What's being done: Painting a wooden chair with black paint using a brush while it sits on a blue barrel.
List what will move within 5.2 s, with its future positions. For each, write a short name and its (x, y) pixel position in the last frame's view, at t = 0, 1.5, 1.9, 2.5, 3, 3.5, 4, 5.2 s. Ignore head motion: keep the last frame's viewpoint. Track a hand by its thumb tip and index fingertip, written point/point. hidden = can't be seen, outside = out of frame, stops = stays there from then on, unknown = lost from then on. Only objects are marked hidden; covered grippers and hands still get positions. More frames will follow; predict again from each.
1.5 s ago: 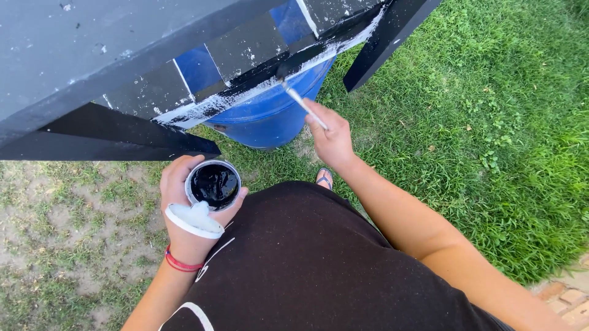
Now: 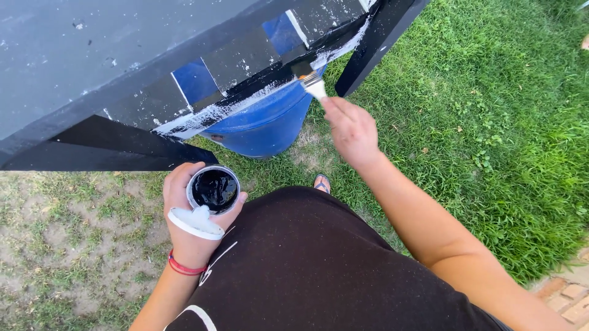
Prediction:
paintbrush with pale wooden handle: (316, 89) (303, 87) (358, 125) (335, 79) (336, 89) (278, 113) (282, 107) (299, 105)
black paint jar with white flip lid: (214, 190) (220, 192) (225, 189) (219, 192) (211, 197) (191, 205) (200, 202) (196, 201)
left hand: (242, 193)/(201, 165) (248, 197)/(206, 167) (225, 207)/(207, 160) (245, 196)/(202, 163) (235, 198)/(195, 170) (217, 210)/(175, 183) (225, 205)/(184, 178) (223, 205)/(182, 175)
right hand: (326, 112)/(322, 99) (315, 109)/(311, 95) (378, 133)/(379, 129) (338, 100)/(340, 82) (333, 114)/(329, 97) (287, 130)/(281, 119) (291, 124)/(283, 116) (300, 125)/(286, 124)

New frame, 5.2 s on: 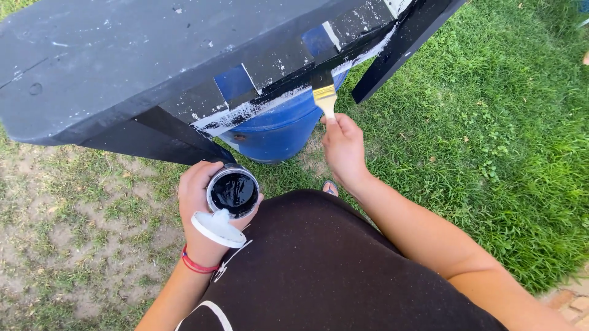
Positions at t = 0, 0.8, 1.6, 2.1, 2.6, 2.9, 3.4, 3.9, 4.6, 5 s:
paintbrush with pale wooden handle: (327, 104) (298, 104) (397, 241) (312, 200) (309, 200) (368, 196) (402, 112) (366, 82) (397, 71) (344, 86)
black paint jar with white flip lid: (233, 191) (233, 193) (268, 179) (273, 178) (273, 180) (271, 173) (263, 174) (260, 181) stops
left hand: (257, 197)/(222, 165) (257, 196)/(220, 167) (284, 178)/(249, 148) (281, 175)/(255, 149) (280, 174)/(255, 151) (278, 177)/(254, 146) (282, 178)/(248, 146) (284, 187)/(248, 159) stops
right hand: (327, 124)/(313, 122) (308, 118)/(307, 113) (469, 304)/(461, 268) (316, 232)/(314, 207) (311, 223)/(309, 203) (397, 222)/(388, 201) (413, 164)/(402, 144) (372, 106)/(367, 86) (404, 88)/(403, 72) (358, 104)/(352, 86)

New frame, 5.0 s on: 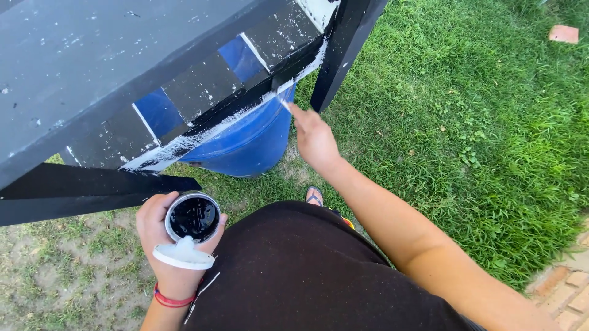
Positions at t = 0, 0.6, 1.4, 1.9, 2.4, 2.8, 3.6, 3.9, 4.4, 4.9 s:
paintbrush with pale wooden handle: (284, 104) (284, 119) (320, 96) (313, 99) (322, 95) (316, 83) (327, 71) (340, 55) (324, 85) (321, 74)
black paint jar with white flip lid: (193, 217) (191, 216) (186, 220) (183, 226) (184, 222) (188, 223) stops
left hand: (223, 220)/(176, 196) (220, 219)/(173, 195) (217, 222)/(170, 200) (214, 225)/(165, 204) (216, 223)/(169, 201) (218, 225)/(172, 201) stops
right hand: (302, 120)/(293, 103) (298, 133)/(288, 116) (318, 122)/(317, 98) (318, 116)/(313, 98) (324, 114)/(321, 92) (325, 99)/(323, 82) (335, 90)/(332, 69) (342, 82)/(348, 55) (331, 101)/(333, 83) (323, 95)/(330, 73)

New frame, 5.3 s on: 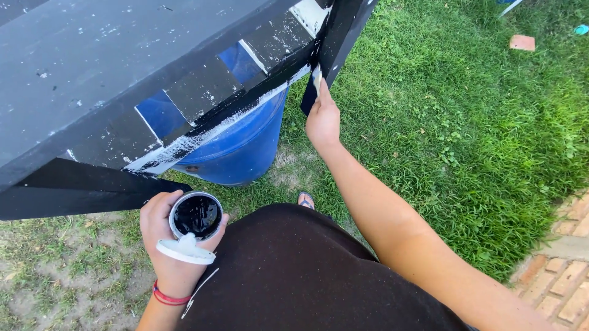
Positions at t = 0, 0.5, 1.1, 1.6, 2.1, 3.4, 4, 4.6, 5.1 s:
paintbrush with pale wooden handle: (318, 79) (311, 79) (318, 83) (331, 71) (321, 74) (322, 94) (304, 93) (325, 90) (301, 94)
black paint jar with white flip lid: (196, 216) (199, 217) (210, 209) (228, 206) (242, 210) (218, 221) (215, 214) (211, 205) (225, 198)
left hand: (226, 219)/(182, 194) (226, 219)/(184, 193) (238, 212)/(196, 187) (254, 210)/(215, 185) (269, 211)/(229, 189) (248, 222)/(205, 200) (243, 216)/(203, 191) (241, 209)/(202, 182) (251, 203)/(216, 176)
right hand: (321, 98)/(325, 80) (315, 100)/(317, 81) (327, 99)/(323, 83) (338, 94)/(337, 73) (331, 100)/(330, 80) (327, 111)/(322, 110) (313, 109)/(310, 111) (328, 105)/(324, 109) (312, 108)/(307, 109)

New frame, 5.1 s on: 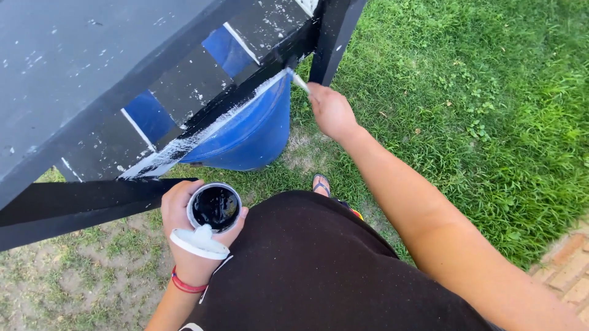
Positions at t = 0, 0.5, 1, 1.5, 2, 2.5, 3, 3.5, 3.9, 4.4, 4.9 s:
paintbrush with pale wooden handle: (299, 81) (314, 68) (302, 89) (327, 133) (384, 181) (327, 238) (331, 115) (275, 87) (279, 85) (354, 215) (255, 238)
black paint jar with white flip lid: (214, 208) (217, 212) (212, 211) (221, 202) (220, 205) (213, 211) (209, 214) (204, 228) (203, 233) (211, 219) (208, 222)
left hand: (243, 211)/(203, 186) (246, 216)/(205, 190) (242, 212)/(201, 189) (247, 208)/(207, 176) (229, 223)/(201, 176) (215, 225)/(194, 180) (219, 229)/(189, 186) (224, 236)/(180, 207) (225, 238)/(178, 214) (215, 225)/(183, 195) (217, 209)/(174, 198)
right hand: (312, 96)/(307, 97) (326, 85)/(323, 91) (319, 106)/(314, 97) (350, 147)/(345, 122) (426, 235)/(416, 212) (373, 267)/(367, 240) (348, 93)/(352, 108) (291, 74)/(290, 79) (300, 72)/(294, 77) (416, 234)/(384, 208) (269, 245)/(265, 228)

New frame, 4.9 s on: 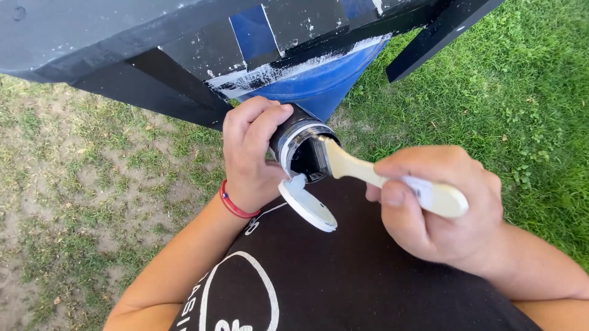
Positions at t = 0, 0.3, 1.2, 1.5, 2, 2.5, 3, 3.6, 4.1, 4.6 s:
paintbrush with pale wooden handle: (373, 173) (342, 169) (453, 124) (409, 86) (361, 79) (414, 58) (370, 78) (394, 81) (421, 72) (426, 64)
black paint jar with white flip lid: (304, 147) (298, 145) (294, 138) (279, 148) (273, 156) stops
left hand: (312, 139)/(286, 109) (305, 137)/(277, 109) (311, 153)/(280, 107) (302, 157)/(266, 116) (295, 164)/(263, 126) stops
right hand: (390, 184)/(386, 167) (340, 186)/(351, 161) (492, 137)/(463, 135) (413, 110)/(422, 91) (367, 100)/(366, 83) (419, 80)/(420, 64) (377, 99)/(376, 82) (397, 101)/(396, 85) (416, 91)/(421, 75) (422, 83)/(428, 68)

